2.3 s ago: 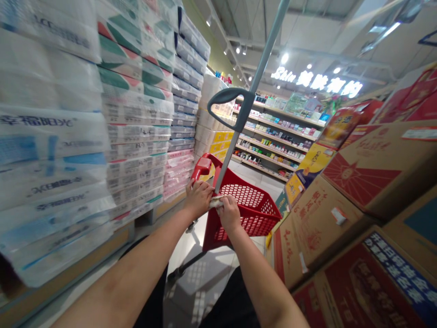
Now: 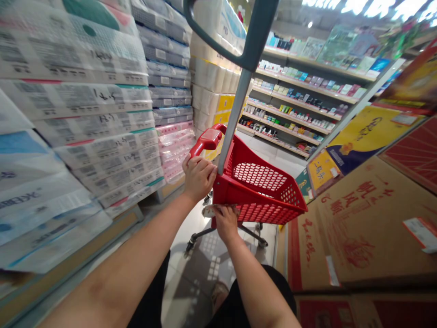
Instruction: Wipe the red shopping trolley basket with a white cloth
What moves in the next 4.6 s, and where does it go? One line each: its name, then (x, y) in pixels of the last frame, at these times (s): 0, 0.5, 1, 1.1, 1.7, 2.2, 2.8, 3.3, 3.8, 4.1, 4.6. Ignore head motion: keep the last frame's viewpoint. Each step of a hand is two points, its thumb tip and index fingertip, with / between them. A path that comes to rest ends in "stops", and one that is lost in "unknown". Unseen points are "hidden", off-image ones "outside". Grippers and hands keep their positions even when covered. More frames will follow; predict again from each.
red shopping trolley: (249, 187) (249, 185) (250, 185) (248, 182) (251, 182) (248, 183) (252, 185) (256, 185) (253, 184) (247, 185) (238, 184)
white cloth: (212, 210) (211, 208) (220, 210) (221, 214) (232, 207) (234, 205) (237, 199) (242, 195) (245, 198) (237, 196) (245, 206)
left hand: (215, 170)/(215, 173) (210, 187)/(212, 174) (214, 218)/(218, 204) (213, 218)/(219, 208) (227, 200)/(211, 189) (221, 201)/(207, 188) (226, 212)/(233, 194) (234, 196)/(241, 180) (229, 195)/(237, 181) (226, 193)/(232, 180) (215, 194)/(220, 179)
right hand: (218, 214)/(211, 207) (217, 211)/(212, 206) (225, 212)/(221, 209) (227, 211)/(223, 209) (237, 206)/(233, 201) (241, 208)/(237, 201) (242, 205)/(236, 199) (249, 200)/(246, 192) (255, 202)/(250, 194) (245, 200)/(241, 193) (254, 207)/(249, 201)

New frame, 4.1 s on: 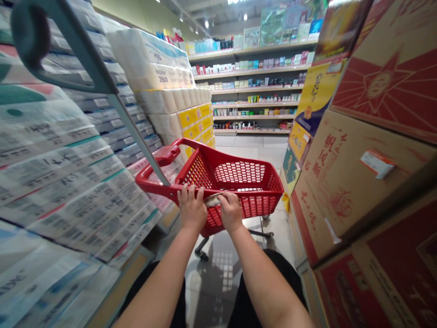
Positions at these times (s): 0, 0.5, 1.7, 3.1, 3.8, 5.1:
red shopping trolley: (220, 186) (211, 188) (206, 188) (210, 189) (212, 189) (208, 188)
white cloth: (214, 200) (225, 206) (209, 201) (230, 201) (243, 198) (235, 196)
left hand: (201, 202)/(203, 187) (192, 207)/(192, 191) (197, 210)/(199, 194) (206, 213)/(209, 195) (206, 213)/(210, 195) (202, 209)/(206, 191)
right hand: (222, 201)/(217, 196) (234, 204)/(228, 200) (218, 203)/(215, 193) (237, 202)/(233, 192) (247, 200)/(244, 191) (245, 203)/(240, 188)

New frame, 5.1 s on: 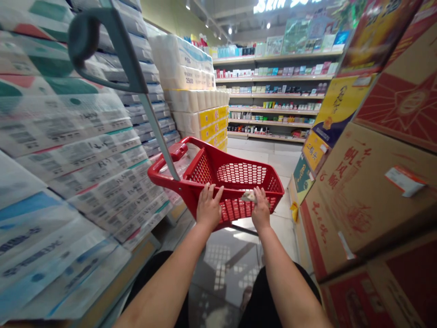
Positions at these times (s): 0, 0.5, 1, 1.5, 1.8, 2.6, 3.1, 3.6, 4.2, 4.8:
white cloth: (249, 196) (251, 196) (260, 197) (236, 202) (252, 199) (259, 199) (230, 208) (253, 203) (244, 211) (223, 214)
right hand: (259, 204)/(255, 189) (245, 199)/(242, 188) (266, 198)/(263, 187) (244, 202)/(239, 191) (258, 199)/(256, 190) (265, 202)/(263, 189) (235, 208)/(227, 201) (261, 198)/(254, 195) (254, 201)/(255, 200) (229, 209)/(224, 205)

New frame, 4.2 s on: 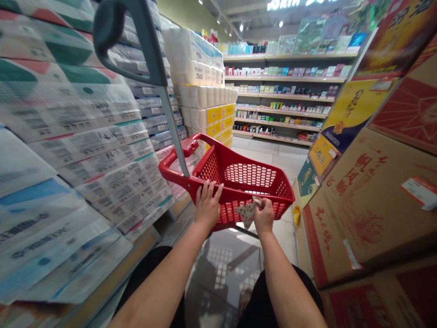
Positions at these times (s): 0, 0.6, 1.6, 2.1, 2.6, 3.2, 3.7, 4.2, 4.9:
white cloth: (248, 211) (227, 213) (233, 207) (232, 205) (232, 205) (231, 201) (231, 204) (233, 207) (246, 204)
left hand: (217, 203)/(223, 186) (218, 202)/(224, 186) (220, 201)/(227, 186) (219, 201)/(226, 184) (220, 201)/(226, 185) (218, 221)/(224, 203) (214, 223)/(218, 205) (220, 216)/(222, 199) (229, 210)/(234, 196)
right hand: (258, 202)/(259, 202) (233, 208)/(228, 204) (237, 214)/(231, 204) (236, 210)/(229, 204) (238, 210)/(232, 202) (238, 208)/(231, 201) (235, 209)/(230, 203) (236, 209)/(232, 204) (250, 206)/(245, 202)

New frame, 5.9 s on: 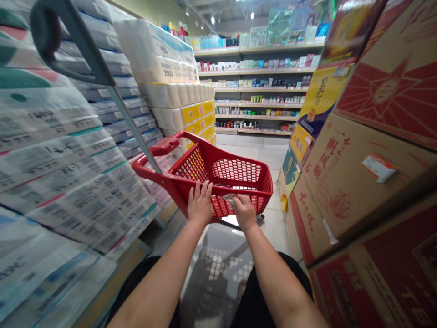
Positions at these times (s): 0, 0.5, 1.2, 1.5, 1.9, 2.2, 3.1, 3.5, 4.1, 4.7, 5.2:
red shopping trolley: (215, 180) (210, 183) (208, 183) (205, 182) (204, 183) (202, 184) (187, 185) (188, 186) (197, 183) (202, 180) (210, 176)
white cloth: (230, 200) (228, 200) (233, 205) (231, 208) (231, 205) (234, 205) (226, 207) (227, 215) (219, 220) (218, 221) (229, 214)
left hand: (210, 202)/(211, 184) (206, 205)/(206, 187) (203, 204)/(205, 186) (205, 201)/(204, 185) (217, 204)/(221, 188) (215, 206)/(217, 191) (213, 208)/(216, 194) (215, 211)/(218, 197) (206, 209)/(213, 198) (210, 212)/(217, 201) (221, 209)/(228, 198)
right hand: (236, 203)/(231, 201) (237, 205)/(231, 202) (242, 206)/(237, 204) (239, 207)/(234, 203) (238, 205)/(233, 203) (240, 207)/(235, 204) (233, 208)/(228, 205) (233, 215)/(230, 213) (227, 219)/(221, 216) (226, 220)/(221, 216) (233, 215)/(231, 215)

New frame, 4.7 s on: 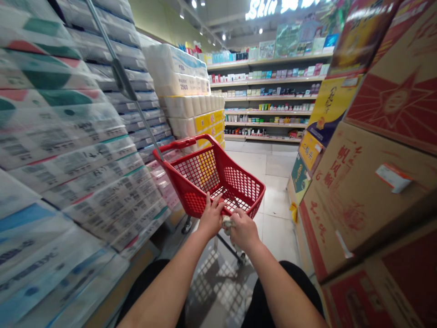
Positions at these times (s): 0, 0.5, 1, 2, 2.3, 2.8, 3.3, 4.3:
red shopping trolley: (213, 184) (221, 181) (221, 182) (241, 179) (247, 180) (248, 181) (247, 181) (244, 177)
white cloth: (227, 224) (237, 218) (244, 219) (243, 216) (242, 226) (242, 226) (231, 216) (229, 216)
left hand: (220, 215)/(227, 204) (230, 213)/(237, 203) (232, 217)/(238, 204) (234, 211)/(241, 201) (235, 210)/(241, 200) (229, 213)/(239, 203) (227, 212)/(235, 202) (225, 213)/(232, 204)
right hand: (235, 224)/(230, 220) (242, 220)/(239, 220) (251, 224)/(248, 220) (246, 220)/(244, 218) (245, 221)/(246, 225) (249, 221)/(244, 216) (237, 223)/(230, 212) (230, 217)/(226, 215)

